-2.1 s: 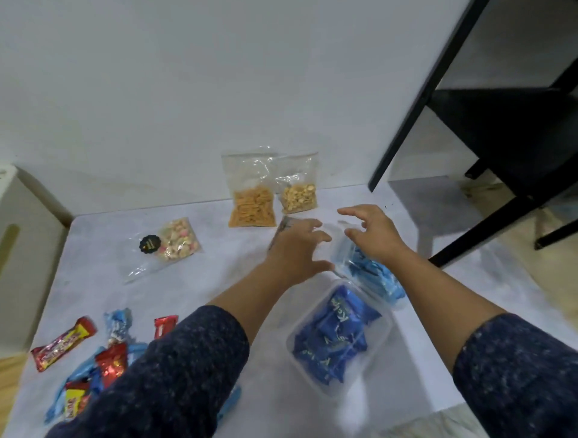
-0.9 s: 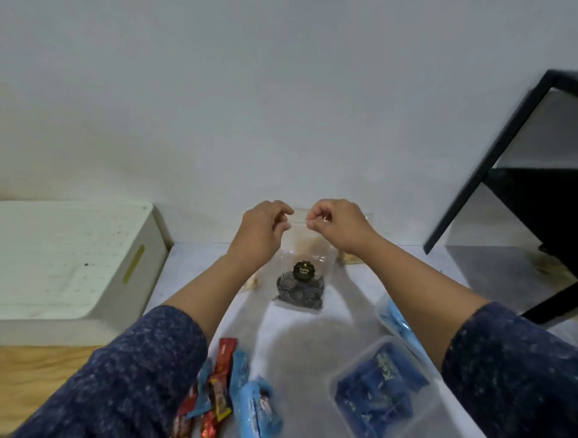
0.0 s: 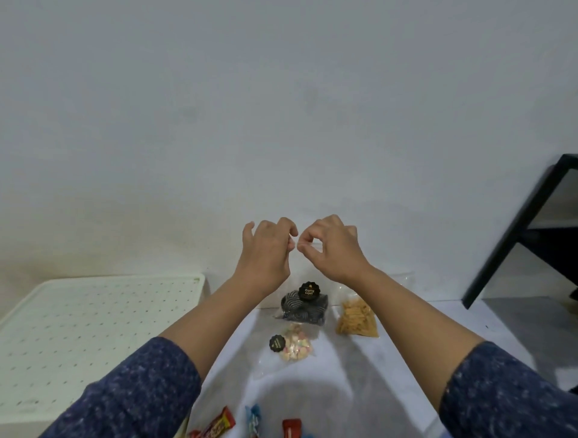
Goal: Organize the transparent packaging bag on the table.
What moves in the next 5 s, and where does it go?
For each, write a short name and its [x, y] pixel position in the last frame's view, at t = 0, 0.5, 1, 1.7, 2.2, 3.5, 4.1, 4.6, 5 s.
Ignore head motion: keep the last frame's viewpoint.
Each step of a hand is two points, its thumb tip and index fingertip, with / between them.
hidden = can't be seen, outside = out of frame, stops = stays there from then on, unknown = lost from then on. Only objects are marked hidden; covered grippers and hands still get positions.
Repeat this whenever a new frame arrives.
clear bag of dark striped cookies: [307, 291] [306, 295] [297, 287] [301, 289] [302, 300] [313, 292] [307, 275] [307, 279] [339, 290]
left hand: [281, 246]/[293, 232] [285, 248]/[291, 234] [288, 249]/[292, 232] [296, 250]/[299, 233] [297, 248]/[304, 229] [314, 238]/[301, 229] [308, 232]/[301, 220] [310, 233]/[302, 217] [311, 251]/[319, 241]
right hand: [299, 241]/[299, 247] [302, 247]/[303, 253] [305, 248]/[305, 254] [308, 251]/[310, 254] [320, 251]/[320, 256] [323, 238]/[326, 245] [318, 227]/[325, 234] [333, 229]/[312, 230] [369, 253]/[346, 258]

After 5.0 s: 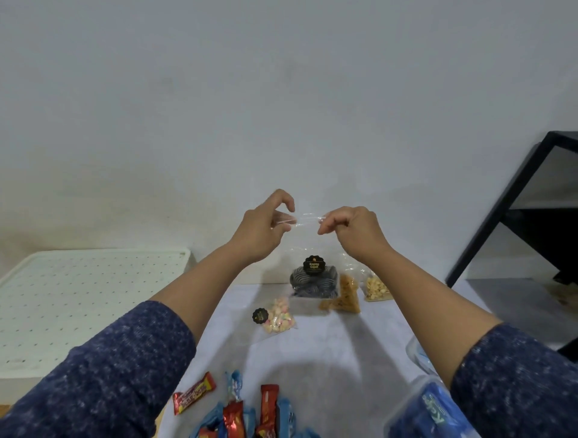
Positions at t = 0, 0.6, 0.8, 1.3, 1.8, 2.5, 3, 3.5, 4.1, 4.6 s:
clear bag of dark striped cookies: [313, 263] [384, 297] [390, 289] [377, 293] stops
clear bag of pastel candies: [271, 318] [271, 318] [271, 318] [271, 318] [271, 318] [272, 319] [272, 276] [285, 234] [289, 242] [280, 251]
left hand: [286, 224]/[293, 213] [357, 276]/[369, 269] [373, 276]/[378, 263] [356, 265]/[360, 253] [253, 319]/[242, 299] [246, 303]/[247, 275] [263, 245]/[266, 223] [275, 201]/[276, 174] [279, 208]/[283, 191] [273, 211]/[277, 192]
right hand: [345, 227]/[321, 232] [409, 272]/[390, 272] [409, 268]/[395, 265] [389, 257]/[381, 247] [281, 312]/[274, 291] [261, 309]/[259, 283] [281, 251]/[282, 252] [282, 201]/[281, 206] [288, 206]/[288, 212] [283, 208]/[282, 214]

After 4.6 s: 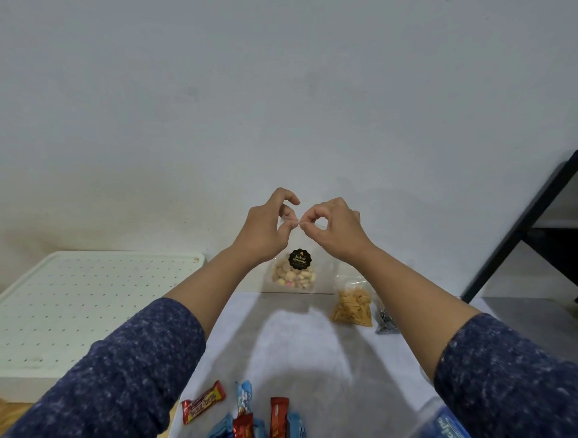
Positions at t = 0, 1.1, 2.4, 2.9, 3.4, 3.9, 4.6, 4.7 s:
clear bag of pastel candies: [297, 262] [296, 266] [304, 254] [305, 253] [298, 257] [314, 257] [371, 290] [378, 298]
left hand: [292, 221]/[297, 203] [295, 223]/[296, 205] [304, 212]/[296, 205] [312, 214]/[303, 203] [309, 211]/[305, 198] [306, 214]/[318, 218] [356, 258]/[369, 257] [362, 277]/[373, 271]
right hand: [302, 219]/[301, 225] [305, 222]/[304, 227] [320, 213]/[320, 221] [321, 226]/[331, 230] [325, 210]/[324, 208] [344, 210]/[322, 212] [381, 273]/[372, 270] [389, 282]/[379, 278]

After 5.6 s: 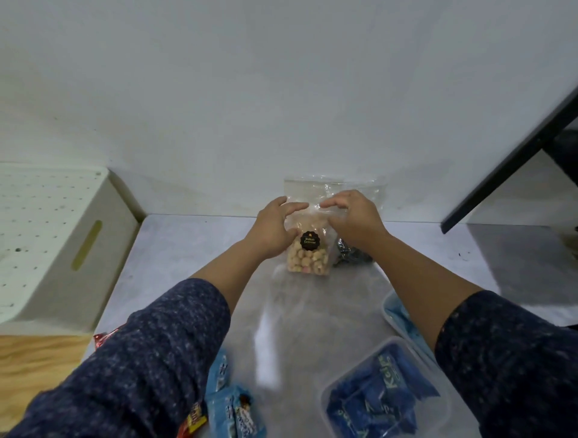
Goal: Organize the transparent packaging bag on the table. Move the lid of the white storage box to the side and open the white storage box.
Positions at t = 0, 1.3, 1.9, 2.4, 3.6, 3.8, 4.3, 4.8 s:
white perforated box lid: [34, 230] [34, 230] [7, 230] outside outside outside outside outside
left hand: [299, 228]/[305, 201] outside outside outside outside outside outside outside
right hand: [330, 216]/[320, 205] [6, 274]/[22, 236] [23, 262]/[42, 253] [23, 243]/[17, 233] outside outside outside outside

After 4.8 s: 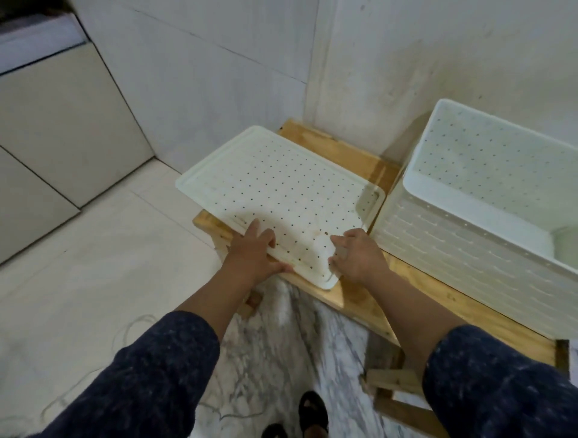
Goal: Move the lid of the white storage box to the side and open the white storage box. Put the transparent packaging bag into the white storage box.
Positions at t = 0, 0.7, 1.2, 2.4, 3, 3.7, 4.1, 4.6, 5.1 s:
white perforated box lid: [281, 199] [281, 183] stops
left hand: [294, 268]/[272, 249] [355, 188]/[340, 132] outside outside outside outside outside outside outside
right hand: [329, 250]/[333, 232] [420, 201]/[413, 163] outside outside outside outside outside outside outside

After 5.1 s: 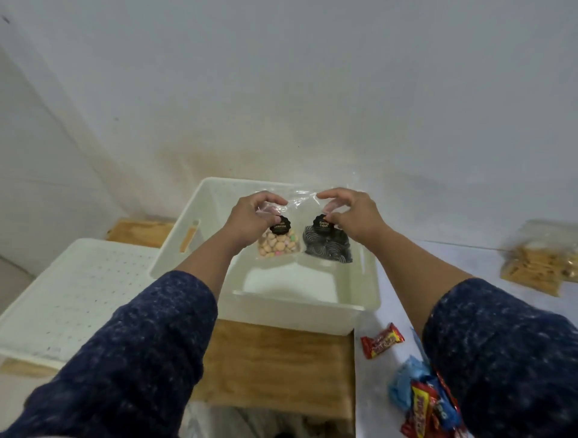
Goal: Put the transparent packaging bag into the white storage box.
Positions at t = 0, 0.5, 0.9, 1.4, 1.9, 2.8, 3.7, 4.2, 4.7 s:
clear bag of dark striped cookies: [326, 226] [329, 238] [327, 229] stops
clear bag of pastel candies: [280, 228] [292, 236] [290, 229] [287, 229] [292, 233] stops
clear bag of orange snack sticks: [537, 262] [537, 262] [537, 262] [537, 262] [537, 262] [537, 262] [542, 264] [549, 265] [515, 223]
clear bag of pale nuts: [569, 259] [569, 259] [569, 259] [569, 259] [569, 259] [569, 259] outside outside [562, 221]
left hand: [278, 219]/[286, 205] [291, 228]/[299, 220] [286, 222]/[293, 213] [285, 216]/[292, 206] [343, 179]/[346, 151] outside [560, 259]/[543, 238] [564, 260]/[565, 241] [523, 215]/[536, 191]
right hand: [329, 219]/[318, 197] [329, 223]/[320, 214] [328, 222]/[323, 217] [335, 216]/[323, 206] [380, 188]/[390, 157] outside outside outside outside/[577, 195]

